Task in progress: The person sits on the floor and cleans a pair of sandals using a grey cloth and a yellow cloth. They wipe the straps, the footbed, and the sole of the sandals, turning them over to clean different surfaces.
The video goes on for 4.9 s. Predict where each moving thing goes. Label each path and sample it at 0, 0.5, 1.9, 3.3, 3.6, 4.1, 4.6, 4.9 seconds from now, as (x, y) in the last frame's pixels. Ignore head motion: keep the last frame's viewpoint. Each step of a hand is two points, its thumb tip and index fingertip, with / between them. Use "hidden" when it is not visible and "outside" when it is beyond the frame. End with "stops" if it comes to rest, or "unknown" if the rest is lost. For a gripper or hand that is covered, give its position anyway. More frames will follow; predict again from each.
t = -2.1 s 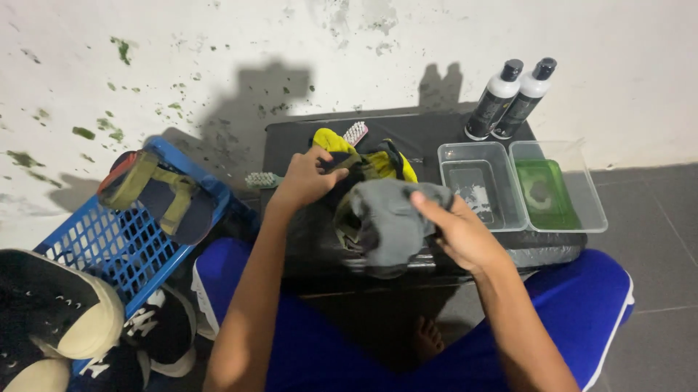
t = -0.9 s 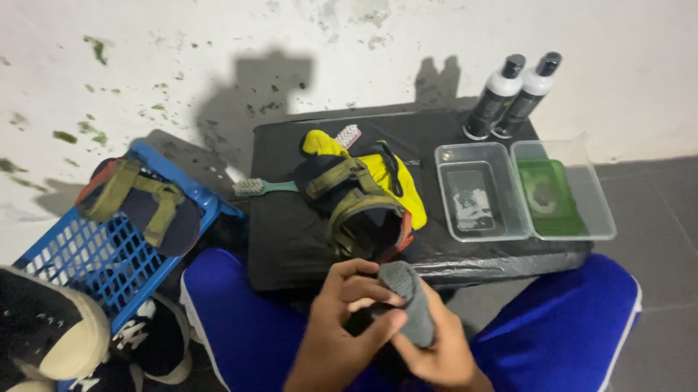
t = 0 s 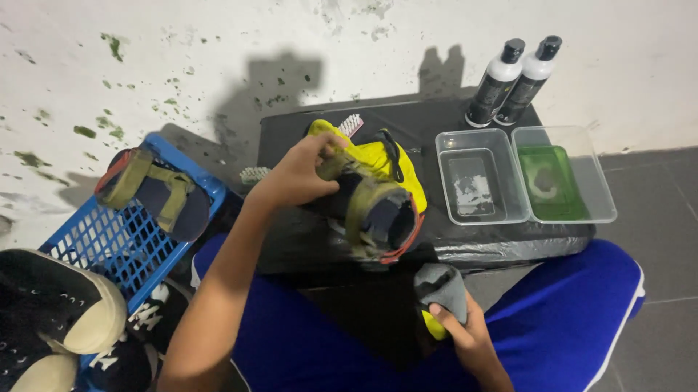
grey cloth with yellow underside: (441, 296) (432, 302) (375, 217) (380, 184) (373, 180) (378, 179) (385, 178) (387, 180)
navy sandal with olive straps: (369, 205) (362, 173) (364, 183) (373, 178) (370, 174) (375, 174) (380, 172) (381, 172)
left hand: (331, 185)/(341, 150) (325, 188)/(307, 173) (328, 208)/(348, 194) (343, 205)/(353, 180) stops
right hand: (436, 310)/(430, 293) (438, 312)/(428, 283) (376, 230)/(385, 203) (391, 181)/(393, 174) (382, 179)/(394, 188) (387, 178)/(394, 177) (385, 185)/(396, 180) (376, 176)/(402, 194)

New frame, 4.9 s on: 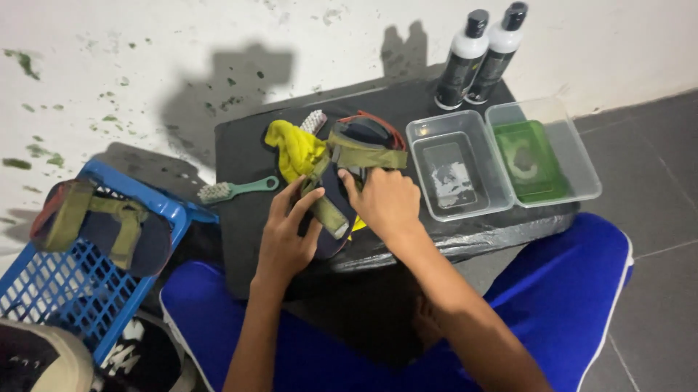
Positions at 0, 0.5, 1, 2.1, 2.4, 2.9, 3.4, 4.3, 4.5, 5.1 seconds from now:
grey cloth with yellow underside: (358, 180) (346, 189) (342, 190) (345, 185) (346, 179) (352, 174) (355, 185) (355, 184) (355, 202) (357, 193)
right hand: (345, 178)/(376, 193) (349, 199)/(361, 197) (332, 208)/(342, 192) (340, 198)/(356, 195) (348, 191)/(366, 188) (355, 193)/(368, 188) (360, 206)/(370, 196) (359, 200)/(372, 194) (358, 224)/(367, 201) (361, 212)/(372, 198)

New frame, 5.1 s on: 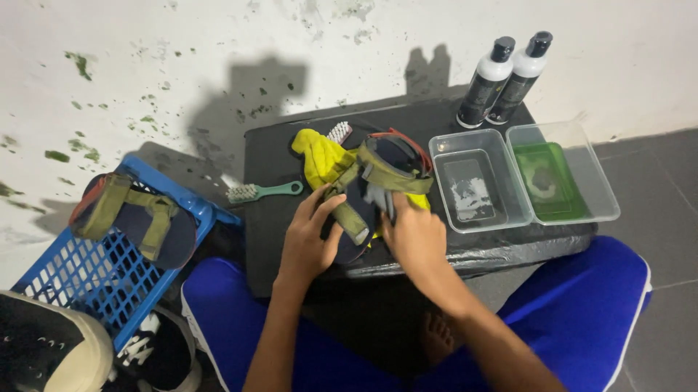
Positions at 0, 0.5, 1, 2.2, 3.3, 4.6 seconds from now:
grey cloth with yellow underside: (380, 198) (378, 190) (377, 189) (400, 232) (374, 242) (370, 218)
navy sandal with olive straps: (371, 192) (371, 189) (368, 188) (369, 192) (373, 178) (383, 172)
left hand: (340, 218)/(346, 194) (339, 218)/(347, 194) (338, 217)/(346, 192) (333, 217)/(343, 191) (335, 209)/(359, 180) (351, 193)/(365, 176)
right hand: (383, 217)/(393, 203) (383, 205)/(394, 200) (381, 202)/(391, 195) (402, 248)/(394, 222) (370, 268)/(386, 241) (308, 251)/(356, 223)

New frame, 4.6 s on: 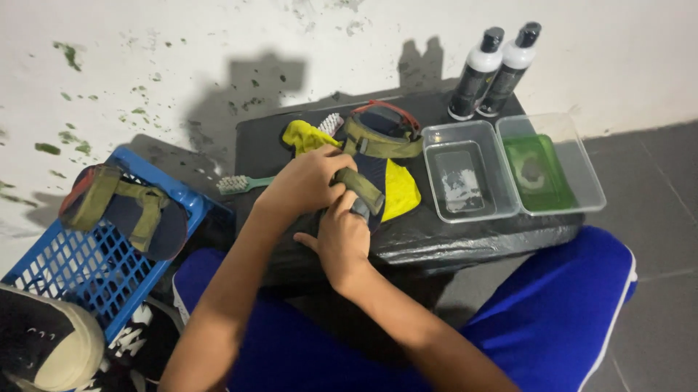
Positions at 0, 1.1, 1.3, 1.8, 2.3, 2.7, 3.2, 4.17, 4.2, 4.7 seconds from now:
grey cloth with yellow underside: (359, 211) (363, 188) (361, 203) (357, 250) (411, 323) (394, 245) (351, 182) (395, 248) (397, 251) (403, 270)
navy sandal with olive straps: (371, 166) (374, 166) (372, 167) (369, 173) (368, 170) (361, 190) (354, 182) (358, 196) (356, 197) (343, 178)
left hand: (339, 186)/(353, 169) (350, 193)/(346, 182) (349, 191)/(346, 187) (351, 196)/(344, 190) (378, 215)/(354, 186) (355, 229)/(320, 178) (356, 235)/(317, 186) (360, 234)/(342, 214) (360, 233)/(344, 216) (313, 195)/(320, 212)
right hand: (298, 245)/(345, 216) (305, 239)/(354, 212) (308, 249)/(354, 221) (328, 283)/(361, 235) (406, 329)/(391, 303) (387, 259)/(401, 223) (351, 185)/(353, 175) (395, 248)/(394, 233) (397, 253)/(398, 237) (395, 269)/(407, 235)

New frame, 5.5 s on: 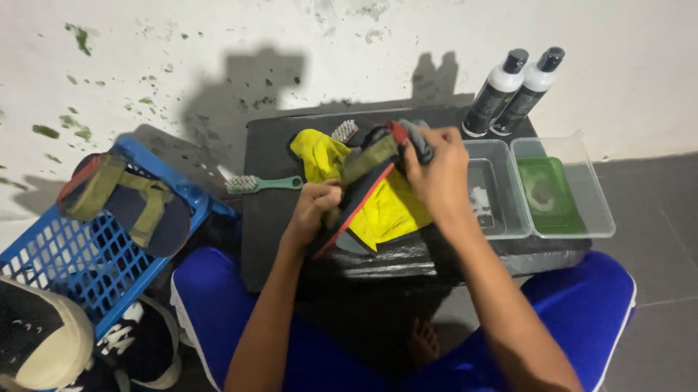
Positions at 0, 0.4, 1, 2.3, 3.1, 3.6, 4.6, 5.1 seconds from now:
grey cloth with yellow underside: (416, 139) (404, 180) (416, 219) (417, 147) (394, 258) (455, 317) (455, 327) (452, 324)
navy sandal with olive straps: (358, 185) (359, 188) (363, 184) (365, 185) (375, 183) (392, 214) (411, 257) (399, 198)
left hand: (339, 187)/(326, 216) (345, 187)/(327, 219) (346, 188)/(332, 219) (351, 193)/(342, 215) (353, 198)/(341, 211) (396, 189)/(375, 206) (381, 218)/(385, 200) (370, 204)/(389, 189)
right hand: (406, 147)/(413, 134) (389, 180)/(393, 170) (406, 213)/(404, 207) (402, 162)/(418, 134) (391, 265)/(381, 247) (452, 318)/(438, 307) (459, 314)/(439, 302) (457, 314)/(439, 302)

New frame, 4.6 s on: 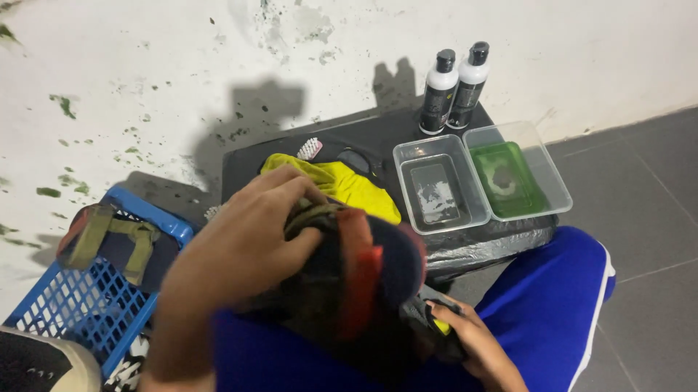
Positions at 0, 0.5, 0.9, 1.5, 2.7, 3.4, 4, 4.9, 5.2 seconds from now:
grey cloth with yellow underside: (432, 321) (429, 319) (422, 233) (363, 148) (373, 207) (353, 194) (333, 302) (352, 230) (343, 270)
navy sandal with olive straps: (344, 261) (340, 208) (336, 220) (334, 222) (338, 222) (336, 227) (340, 218) (337, 218) (339, 212)
left hand: (309, 230)/(314, 213) (316, 217)/(327, 201) (319, 223)/(322, 222) (338, 227)/(318, 229) (337, 227)/(325, 228) (322, 222)/(323, 227) (334, 232)/(322, 228) (317, 222)/(320, 226) (323, 220)/(323, 226)
right hand: (433, 308)/(416, 299) (431, 308)/(416, 300) (450, 211)/(414, 213) (358, 152)/(368, 131) (392, 198)/(379, 185) (353, 207)/(364, 180) (335, 315)/(326, 294) (353, 225)/(352, 206) (322, 271)/(337, 260)

